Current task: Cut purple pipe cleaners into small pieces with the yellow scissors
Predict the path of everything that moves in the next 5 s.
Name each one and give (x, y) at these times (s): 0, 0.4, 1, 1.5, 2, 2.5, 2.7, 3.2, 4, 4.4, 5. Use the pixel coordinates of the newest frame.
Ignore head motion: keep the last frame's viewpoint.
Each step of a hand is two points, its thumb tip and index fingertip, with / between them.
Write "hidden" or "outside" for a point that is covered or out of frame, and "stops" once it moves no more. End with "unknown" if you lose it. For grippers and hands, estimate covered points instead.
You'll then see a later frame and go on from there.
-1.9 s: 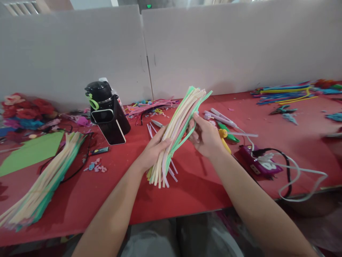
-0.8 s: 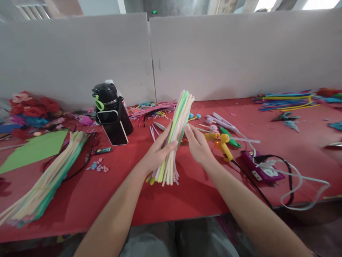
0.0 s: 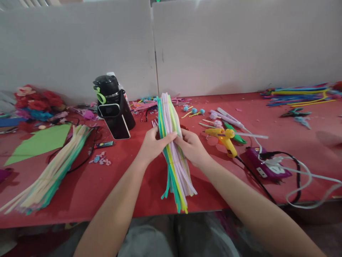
bundle of pastel pipe cleaners: (173, 148) (173, 147) (175, 140) (182, 139) (195, 132) (196, 141) (191, 139) (175, 118) (157, 95) stops
green pipe cleaner: hidden hidden (169, 142) (170, 139) (143, 133) (152, 151) (150, 158) (148, 159) (171, 144) (184, 125) (181, 119)
left hand: (175, 133)/(170, 130) (166, 127)/(167, 129) (169, 130)/(167, 128) (172, 134)/(169, 131) (142, 120)/(142, 118) (152, 136)/(149, 131) (152, 144)/(149, 140) (150, 146)/(149, 142) (175, 151)/(172, 154) (168, 144)/(164, 152) (148, 126)/(144, 135)
right hand: (170, 135)/(170, 137) (178, 129)/(177, 131) (168, 134)/(171, 130) (173, 133)/(176, 130) (186, 123)/(190, 123) (184, 127)/(187, 126) (187, 119)/(186, 121) unknown

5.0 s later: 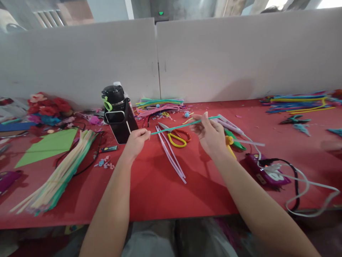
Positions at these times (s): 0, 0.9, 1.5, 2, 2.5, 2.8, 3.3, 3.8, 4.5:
green pipe cleaner: (183, 126) (179, 128) (185, 124) (184, 125) (182, 126) (181, 126) (180, 127) (183, 161) (183, 177)
pair of purple pipe cleaners: (169, 155) (138, 165) (114, 175) stops
left hand: (152, 132)/(147, 141) (139, 121)/(149, 115) (150, 125)/(160, 123) (160, 133)/(157, 122) (154, 128)/(151, 125) (151, 125)/(148, 122) (104, 117)/(106, 115) (146, 127)/(144, 122) (161, 136)/(163, 129)
right hand: (205, 111)/(194, 117) (205, 118)/(192, 121) (223, 110)/(205, 115) (220, 110)/(202, 118) (216, 111)/(200, 120) (215, 113)/(199, 120) (212, 113)/(199, 122) (188, 131)/(182, 136) (176, 139)/(174, 146)

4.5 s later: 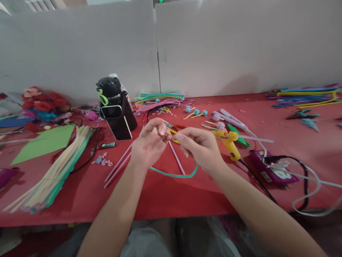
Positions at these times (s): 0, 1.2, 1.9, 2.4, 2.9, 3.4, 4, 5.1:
green pipe cleaner: (184, 176) (181, 173) (182, 173) (179, 175) (181, 175) (180, 172) (178, 181) (179, 190)
left hand: (160, 132)/(162, 123) (174, 131)/(176, 134) (173, 131)/(174, 134) (109, 109)/(112, 113) (172, 137)/(169, 123) (171, 138)/(164, 123) (170, 143)/(165, 133) (176, 142)/(169, 145)
right hand: (176, 135)/(175, 142) (176, 130)/(181, 137) (175, 130)/(179, 138) (175, 130)/(179, 138) (170, 141)/(171, 137) (169, 140)/(170, 141) (170, 145)/(174, 148) (171, 141)/(175, 141)

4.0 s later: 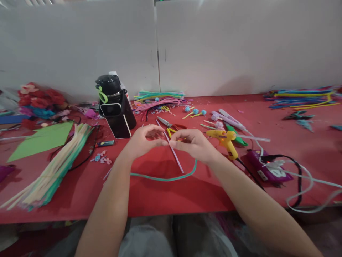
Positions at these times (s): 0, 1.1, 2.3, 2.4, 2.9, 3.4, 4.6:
green pipe cleaner: (177, 178) (177, 187) (178, 183) (179, 183) (174, 167) (170, 139) (149, 154)
left hand: (169, 142)/(165, 132) (175, 140)/(169, 144) (191, 163)/(189, 160) (194, 165)/(192, 165) (194, 161)/(187, 169) (175, 140)/(171, 147) (168, 128)/(165, 133)
right hand: (169, 143)/(173, 146) (171, 140)/(174, 140) (189, 116)/(182, 132) (189, 116)/(183, 131) (191, 115)/(197, 126) (173, 137)/(166, 133) (170, 141)/(168, 142)

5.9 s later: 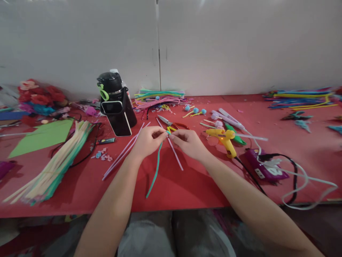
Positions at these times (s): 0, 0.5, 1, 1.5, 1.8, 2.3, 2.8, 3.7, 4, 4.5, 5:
green pipe cleaner: (159, 153) (180, 151) (179, 146) (180, 147) (169, 144) (170, 140) (169, 135) (188, 163) (179, 157) (181, 160) (189, 161)
left hand: (167, 134)/(168, 137) (171, 135)/(171, 133) (171, 134)/(170, 133) (170, 128)/(171, 130) (171, 129)/(170, 133) (171, 134)/(173, 132) (167, 135)/(171, 135) (168, 129)/(166, 126) (169, 127)/(165, 124) (169, 128)/(164, 126) (170, 128)/(167, 123)
right hand: (169, 136)/(170, 142) (169, 136)/(166, 141) (169, 132)/(167, 143) (170, 133)/(169, 140) (168, 137)/(167, 143) (173, 134)/(173, 136) (174, 135)/(167, 133) (172, 135)/(166, 132) (172, 135)/(166, 134) (170, 136)/(163, 128) (170, 133)/(165, 129)

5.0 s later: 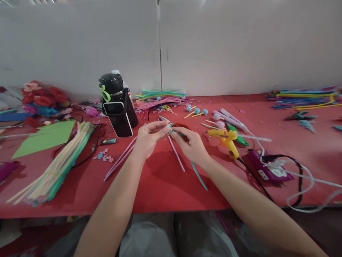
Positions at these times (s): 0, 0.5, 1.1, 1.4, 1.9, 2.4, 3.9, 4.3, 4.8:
green pipe cleaner: (191, 162) (190, 162) (190, 163) (190, 163) (170, 134) (168, 136) (176, 135) stops
left hand: (171, 129)/(168, 124) (172, 129)/(170, 126) (169, 130)/(167, 128) (169, 130)/(166, 128) (164, 126)/(162, 126) (163, 123)/(160, 125) (175, 136)/(176, 136) (176, 138)/(174, 141) (175, 135)/(172, 137)
right hand: (172, 134)/(166, 130) (173, 133)/(167, 130) (171, 134)/(165, 136) (170, 135)/(165, 138) (170, 136)/(170, 142) (174, 135)/(174, 141) (174, 137)/(175, 138) stops

